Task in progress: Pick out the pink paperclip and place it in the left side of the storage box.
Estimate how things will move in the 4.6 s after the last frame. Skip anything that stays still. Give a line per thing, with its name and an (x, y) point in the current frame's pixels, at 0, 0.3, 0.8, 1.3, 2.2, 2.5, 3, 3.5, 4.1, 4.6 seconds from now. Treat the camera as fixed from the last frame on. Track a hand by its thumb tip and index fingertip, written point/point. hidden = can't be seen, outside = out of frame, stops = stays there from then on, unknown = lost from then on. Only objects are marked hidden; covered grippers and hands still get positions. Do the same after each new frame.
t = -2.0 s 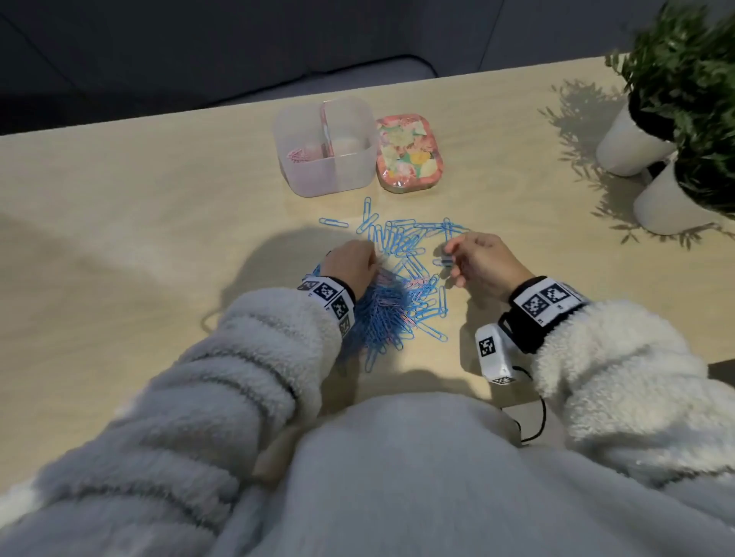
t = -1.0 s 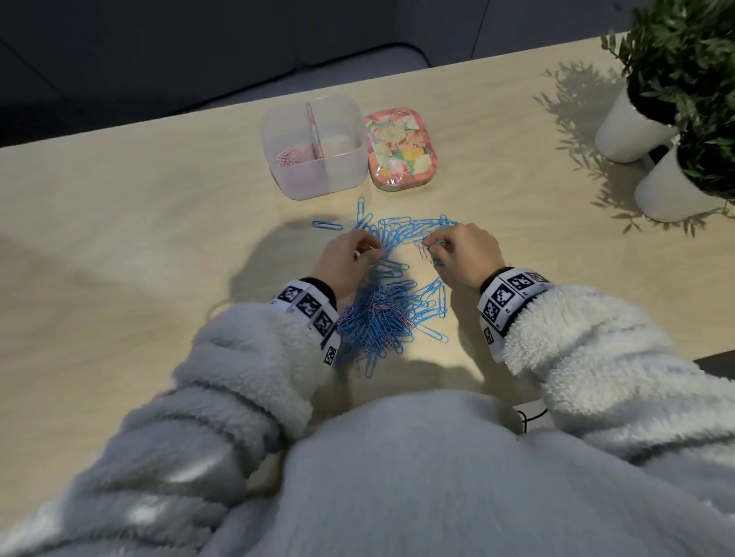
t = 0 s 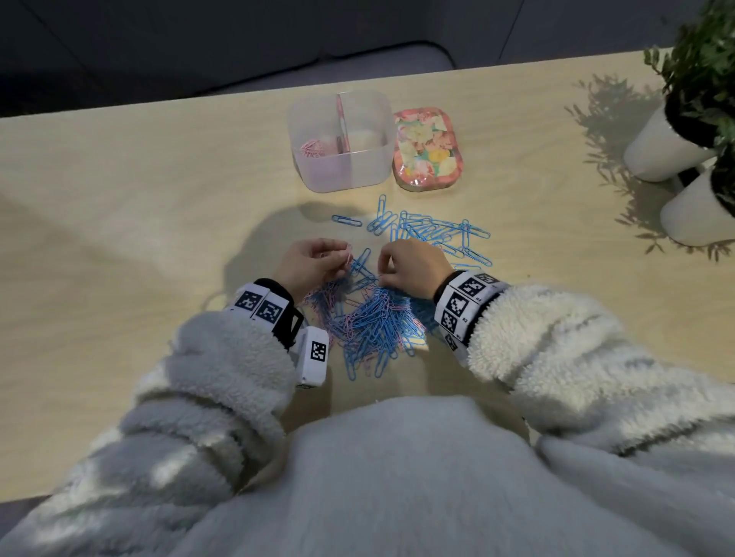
pile of blue and pink paperclips: (377, 323) (377, 323) (377, 323) (377, 323) (377, 323) (397, 316) (389, 327) (390, 326) (382, 329) (374, 315)
pink paperclip: (347, 253) (350, 247) (312, 197) hidden hidden hidden hidden hidden hidden hidden
small bunch of pink paperclips: hidden hidden hidden hidden hidden hidden hidden hidden (450, 286) (484, 277)
left hand: (347, 255)/(351, 250) (350, 251)/(356, 249) (312, 195)/(315, 198) (308, 111)/(316, 118) (391, 262)/(395, 260) (378, 314)/(382, 308) (379, 317)/(384, 310) (389, 293)/(388, 292) (390, 282)/(379, 303) (399, 331)/(398, 324)
right hand: (380, 279)/(383, 274) (383, 269)/(388, 277) (332, 114)/(329, 107) (423, 135)/(419, 133) (437, 257)/(432, 259) (453, 256)/(441, 252) (420, 288)/(415, 279) (423, 305)/(427, 302) (467, 277)/(462, 283) (488, 256)/(486, 262)

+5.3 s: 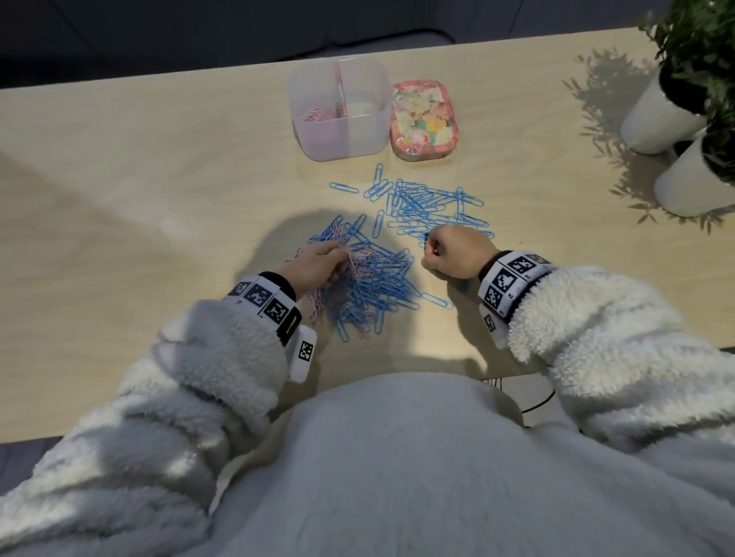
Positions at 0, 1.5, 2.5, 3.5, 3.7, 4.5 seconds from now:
small bunch of pink paperclips: (434, 247) (410, 238) (424, 238) hidden hidden (383, 186)
left hand: (345, 250)/(345, 265) (346, 256)/(338, 254) (331, 251)/(346, 250) (343, 261)/(332, 255) (343, 260)/(337, 254) (344, 262)/(342, 263)
right hand: (428, 258)/(433, 258) (397, 250)/(407, 252) (416, 250)/(419, 249) (391, 243)/(388, 252) (373, 246)/(373, 249) (380, 206)/(389, 206)

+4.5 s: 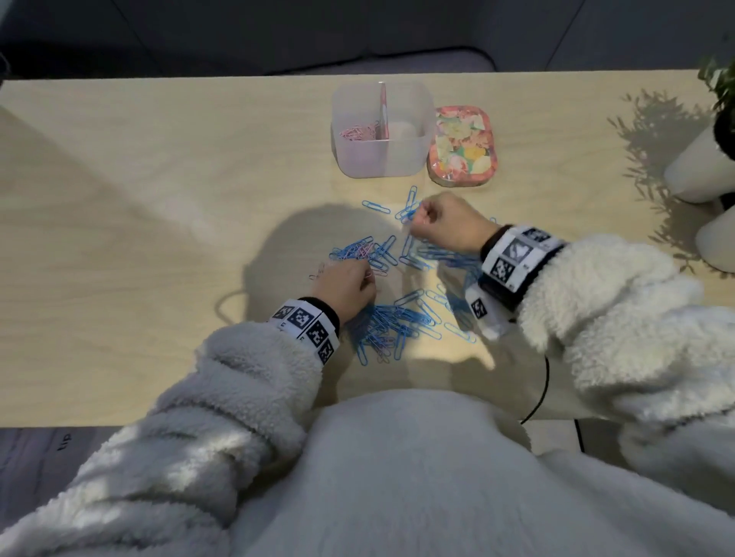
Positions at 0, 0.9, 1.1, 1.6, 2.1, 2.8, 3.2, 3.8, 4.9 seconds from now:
small bunch of pink paperclips: (418, 212) (406, 136) hidden hidden hidden hidden hidden hidden hidden
small bunch of pink paperclips: hidden hidden hidden hidden hidden (361, 243) (310, 234) (344, 237) (373, 237)
left hand: (370, 283)/(368, 284) (349, 107)/(352, 113) (342, 109)/(360, 113) (342, 255)/(340, 248) (345, 248)/(343, 249) (361, 239)/(357, 243) (309, 230)/(312, 220) (342, 228)/(339, 222) (371, 241)/(368, 233)
right hand: (412, 231)/(423, 234) (410, 139)/(395, 129) (419, 198)/(401, 201) (374, 272)/(373, 266) (410, 273)/(406, 275) (388, 246)/(383, 251) (338, 261)/(331, 234) (367, 245)/(363, 233) (374, 226)/(379, 235)

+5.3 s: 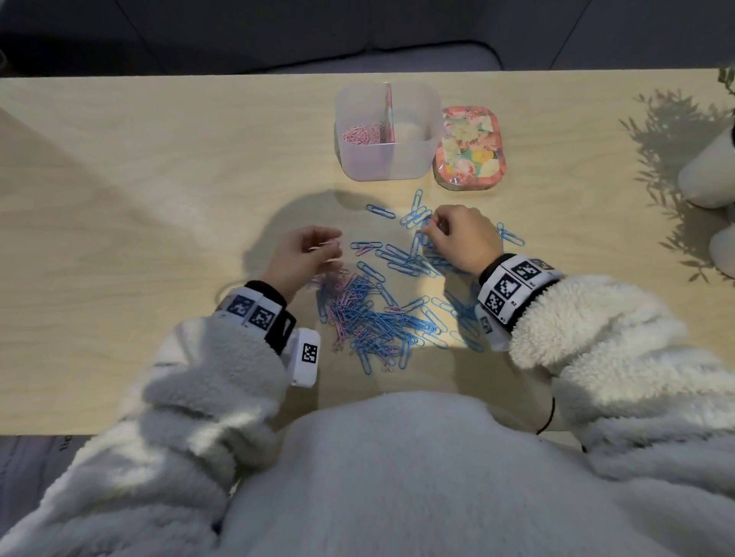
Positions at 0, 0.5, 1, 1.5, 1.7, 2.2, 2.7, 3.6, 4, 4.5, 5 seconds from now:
small bunch of pink paperclips: (333, 243) (331, 257) (328, 270) (303, 256) (300, 255) (323, 255) hidden hidden hidden hidden hidden
pink paperclip: hidden hidden hidden hidden hidden (364, 251) (365, 111) hidden hidden hidden hidden
left hand: (335, 247)/(340, 236) (304, 238)/(301, 262) (329, 264)/(320, 271) (305, 241)/(310, 239) (306, 241)/(310, 244) (321, 246)/(316, 251) (326, 246)/(322, 253) (331, 175)/(330, 169) (310, 275)/(300, 275) (315, 266)/(307, 268) (301, 262)/(312, 261)
right hand: (427, 227)/(433, 234) (367, 251)/(364, 250) (368, 241)/(358, 251) (333, 287)/(338, 264) (337, 283)/(335, 267) (370, 250)/(372, 252) (372, 118)/(374, 121) (384, 184)/(366, 186) (320, 289)/(327, 269) (376, 221)/(378, 210) (370, 266)/(373, 267)

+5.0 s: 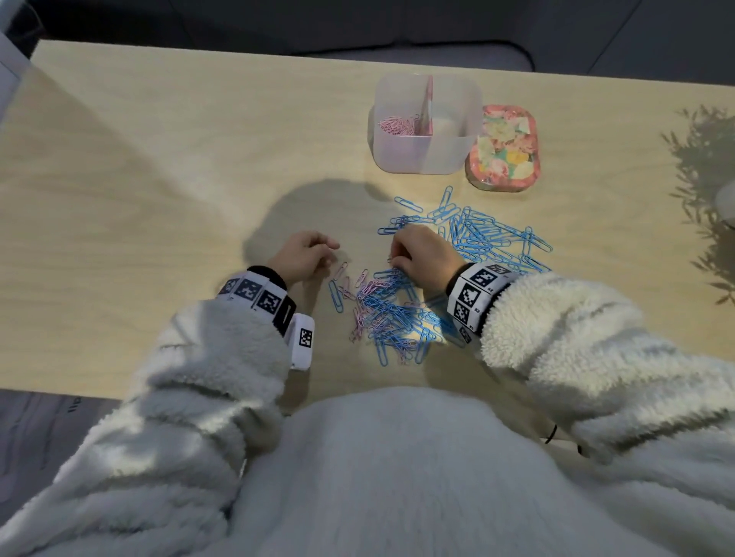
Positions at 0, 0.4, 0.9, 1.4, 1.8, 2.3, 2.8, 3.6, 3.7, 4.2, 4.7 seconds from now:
small bunch of pink paperclips: (340, 257) (342, 269) (328, 254) (338, 256) (346, 257) hidden hidden (398, 163) (414, 126) hidden hidden
pink paperclip: hidden hidden hidden (366, 291) (392, 271) (382, 273) hidden hidden hidden (460, 170) (405, 125)
left hand: (325, 248)/(337, 248) (343, 266)/(334, 266) (330, 252)/(332, 247) (346, 270)/(336, 270) (347, 251)/(345, 259) (366, 286)/(357, 293) (366, 278)/(358, 280) (394, 156)/(402, 168) (406, 125)/(414, 134) (397, 104)/(404, 95) (348, 255)/(357, 250)
right hand: (394, 259)/(396, 260) (371, 264)/(360, 256) (386, 271)/(384, 270) (369, 289)/(372, 284) (402, 258)/(407, 264) (392, 268)/(377, 261) (407, 271)/(409, 267) (410, 271)/(415, 267) (414, 265)/(417, 270) (464, 157)/(453, 158) (412, 90)/(413, 90)

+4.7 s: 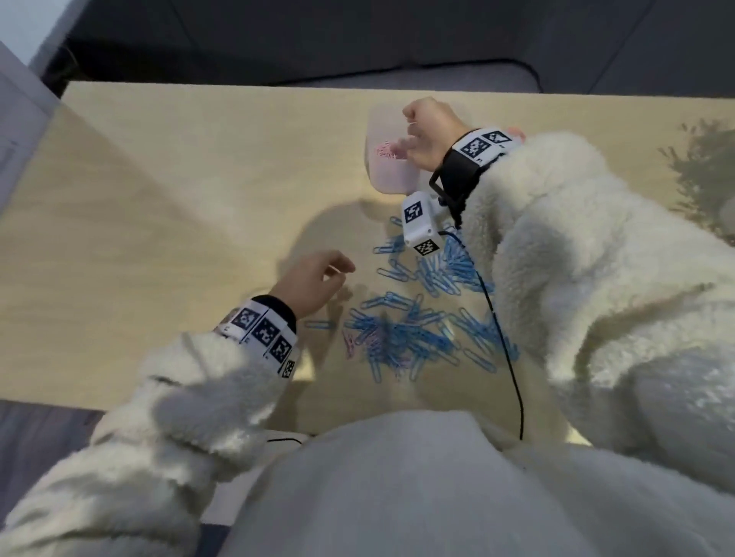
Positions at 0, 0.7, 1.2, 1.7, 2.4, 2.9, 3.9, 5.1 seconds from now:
small bunch of pink paperclips: (351, 342) (349, 344) (354, 345) (338, 300) (364, 308) (360, 297) hidden (363, 293)
left hand: (342, 275)/(351, 269) (348, 347)/(351, 347) (349, 345)/(344, 343) (332, 306)/(342, 304) (365, 306)/(356, 304) (361, 302)/(368, 299) (367, 315)/(366, 310) (373, 304)/(375, 296)
right hand: (402, 117)/(403, 117) (356, 331)/(357, 313) (392, 284)/(386, 284) (375, 318)/(376, 313) (397, 307)/(406, 308) (416, 274)/(417, 277) (431, 293)/(434, 297) (427, 322)/(430, 317)

